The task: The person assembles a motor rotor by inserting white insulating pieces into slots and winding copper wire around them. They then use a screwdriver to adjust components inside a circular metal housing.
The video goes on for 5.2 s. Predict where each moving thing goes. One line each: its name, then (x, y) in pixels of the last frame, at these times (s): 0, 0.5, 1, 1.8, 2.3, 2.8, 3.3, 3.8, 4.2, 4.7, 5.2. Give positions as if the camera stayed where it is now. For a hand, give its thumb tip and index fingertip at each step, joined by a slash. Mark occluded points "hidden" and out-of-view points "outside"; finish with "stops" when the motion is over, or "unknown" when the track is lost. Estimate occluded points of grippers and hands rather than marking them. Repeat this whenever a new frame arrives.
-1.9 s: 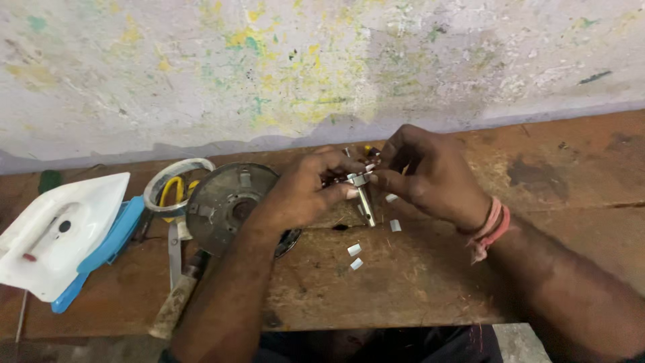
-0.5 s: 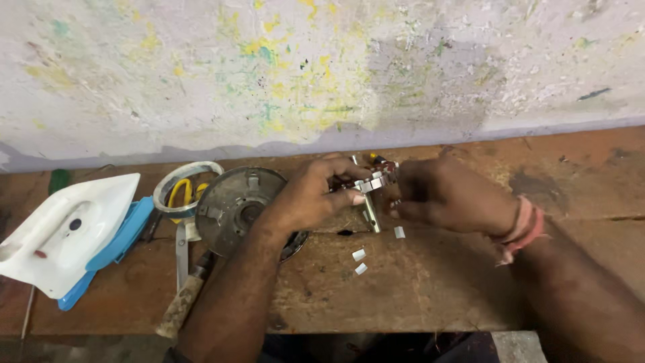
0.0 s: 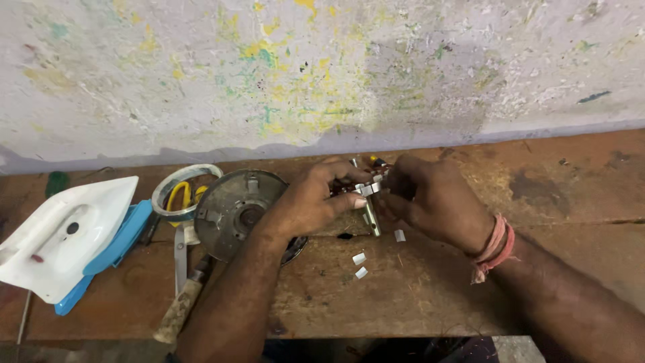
copper-wound motor core with shaft: (366, 188) (366, 185) (363, 184) (404, 181) (476, 163) (473, 164) (468, 164) (467, 165) (470, 165) (464, 166) (464, 166)
round metal housing with inner tabs: (238, 213) (238, 213) (238, 213) (238, 213) (252, 222) (254, 213) (398, 246) (406, 235) stops
dark round motor cover holding screws: (294, 248) (294, 248) (294, 248) (294, 248) (294, 248) (294, 248) (294, 248) (268, 224) (258, 220) stops
yellow and black screwdriver: (378, 162) (378, 162) (378, 162) (378, 162) (378, 162) (378, 162) (378, 162) (378, 162) (378, 162) (562, 228) (583, 198)
left hand: (365, 203)/(368, 179) (362, 201)/(365, 178) (360, 206)/(361, 181) (254, 175)/(249, 163) (208, 226)/(187, 216) (203, 212)/(192, 206) (353, 233)/(345, 215) (320, 259)/(299, 233) (279, 271)/(268, 239) (347, 284)/(338, 263) (347, 283)/(336, 269)
right hand: (385, 200)/(390, 190) (404, 230)/(404, 217) (385, 313)/(379, 296) (420, 173)/(404, 167) (507, 165)/(489, 147) (502, 168)/(483, 139) (498, 165)/(482, 139) (494, 171)/(477, 140) (485, 153)/(492, 123) (555, 177)/(587, 176) (558, 192)/(586, 180)

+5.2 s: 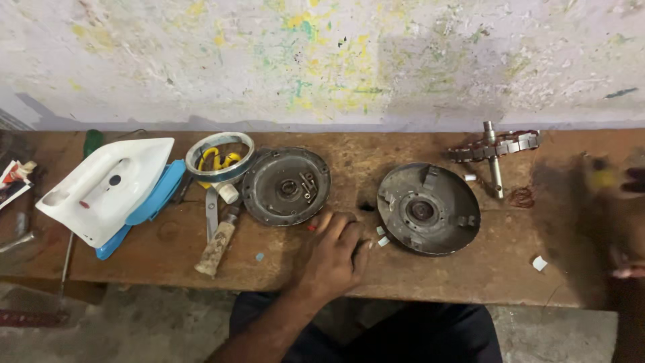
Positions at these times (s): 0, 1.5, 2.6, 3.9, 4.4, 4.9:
round metal housing with inner tabs: (427, 209) (427, 209) (427, 209) (394, 204) (392, 185) (396, 183)
silver metal rotor ring: (220, 156) (219, 145) (437, 181) (403, 194) (401, 176) (400, 175)
yellow and black screwdriver: (603, 187) (571, 146) (541, 156) stops
left hand: (370, 246)/(360, 233) (242, 170)/(231, 160) (410, 240)/(413, 218) (358, 179)/(357, 175) (372, 146)/(376, 147) (366, 150)/(375, 146)
right hand: (576, 182)/(606, 173) (466, 139)/(469, 129) (489, 160)/(480, 147) (399, 242)/(385, 164) (387, 222)/(399, 141) (398, 223)/(389, 152)

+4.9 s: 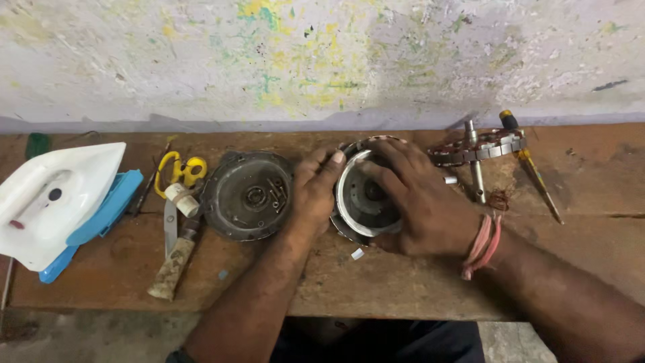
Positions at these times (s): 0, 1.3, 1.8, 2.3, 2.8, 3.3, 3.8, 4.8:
yellow and black screwdriver: (527, 161) (527, 161) (527, 161) (527, 161) (527, 161) (527, 161) (527, 161) (536, 137)
left hand: (340, 156)/(351, 151) (339, 156)/(349, 147) (339, 158)/(348, 149) (339, 158)/(345, 153) (337, 158)/(342, 152) (339, 157)/(345, 153) (340, 159)/(345, 154) (355, 175)/(346, 150)
right hand: (376, 240)/(363, 163) (374, 241)/(369, 161) (362, 242)/(368, 157) (370, 236)/(365, 163) (372, 238)/(369, 172) (372, 239)/(374, 173) (376, 239)/(374, 179) (550, 157)/(552, 143)

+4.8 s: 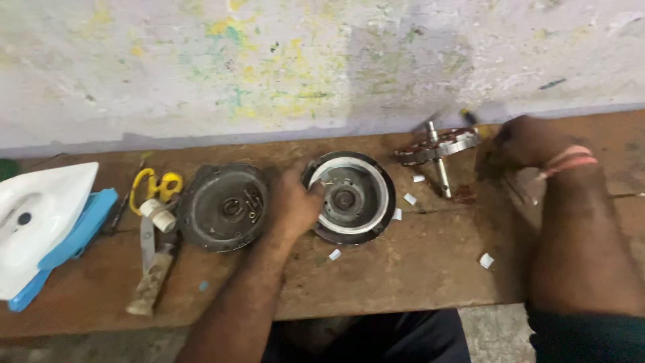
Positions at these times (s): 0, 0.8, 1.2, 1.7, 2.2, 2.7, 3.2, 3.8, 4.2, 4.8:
round metal housing with inner tabs: (348, 198) (331, 194) (333, 195) (336, 197) (339, 197) (350, 203) stops
silver metal rotor ring: (349, 195) (336, 191) (339, 192) (341, 193) (342, 188) (336, 184) (296, 178) (148, 164) (164, 173) (154, 182)
yellow and black screwdriver: (486, 135) (472, 146) (448, 158) (460, 188) (472, 183) (474, 183) (469, 187) (481, 181) (480, 180) (500, 176)
left hand: (320, 180)/(310, 157) (306, 187)/(300, 156) (309, 181)/(302, 155) (310, 183)/(304, 157) (322, 171)/(308, 151) (384, 210)/(362, 199) (318, 205)/(318, 206) (181, 194)/(165, 169) (191, 201)/(189, 171) (277, 188)/(257, 161)
right hand: (499, 152)/(500, 139) (417, 172)/(425, 159) (402, 180)/(410, 174) (414, 197)/(417, 187) (433, 188)/(433, 184) (444, 187)/(437, 178) (434, 196)/(426, 187) (456, 191)/(436, 185) (455, 191)/(434, 185) (483, 182)/(453, 173)

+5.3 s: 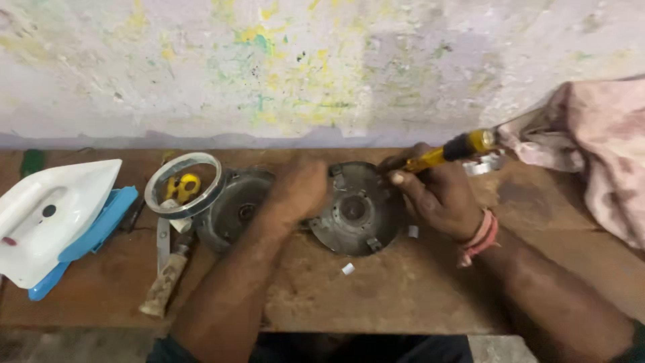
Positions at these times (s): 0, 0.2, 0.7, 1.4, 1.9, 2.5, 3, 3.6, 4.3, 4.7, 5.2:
yellow and black screwdriver: (433, 156) (407, 165) (410, 212) (421, 187) (433, 180) (420, 195) (389, 214) (403, 206) (399, 179) (434, 109) (405, 167)
left hand: (324, 175)/(322, 174) (339, 187)/(336, 160) (337, 193)/(346, 167) (339, 189)/(348, 171) (342, 187)/(346, 176) (345, 190)/(338, 180) (344, 177)/(349, 163) (344, 183)/(344, 178) (344, 190)/(342, 177) (350, 181)/(344, 155) (194, 209)/(184, 180)
right hand: (393, 175)/(387, 166) (387, 184)/(385, 168) (397, 211)/(386, 197) (399, 199)/(390, 189) (400, 193)/(391, 182) (394, 198)/(383, 188) (391, 201)/(376, 189) (394, 201)/(373, 185) (379, 198)/(375, 189) (408, 160)/(415, 153) (416, 194)/(425, 188)

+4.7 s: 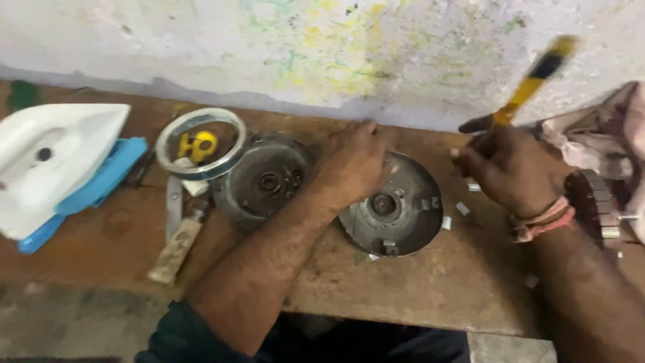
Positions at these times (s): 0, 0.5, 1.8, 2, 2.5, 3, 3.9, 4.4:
dark round motor cover holding screws: (264, 180) (264, 180) (264, 180) (264, 180) (264, 180) (264, 180) (271, 194) (265, 169)
yellow and black screwdriver: (520, 96) (445, 152) stops
wooden-handled metal tool: (184, 237) (184, 237) (186, 232) (184, 234) (137, 263) (229, 315) (607, 210) (525, 217)
left hand: (391, 167)/(387, 139) (224, 181)/(215, 149) (204, 259)/(176, 238) (196, 258)/(175, 226) (159, 272)/(119, 259) (286, 333)/(310, 280) (327, 246)/(312, 208) (319, 203)/(306, 191)
right hand: (457, 152)/(464, 145) (455, 189)/(464, 183) (461, 197)/(472, 187) (460, 198)/(470, 185) (459, 199)/(471, 186) (486, 148)/(495, 128) (455, 185)/(455, 169) (435, 208)/(434, 191)

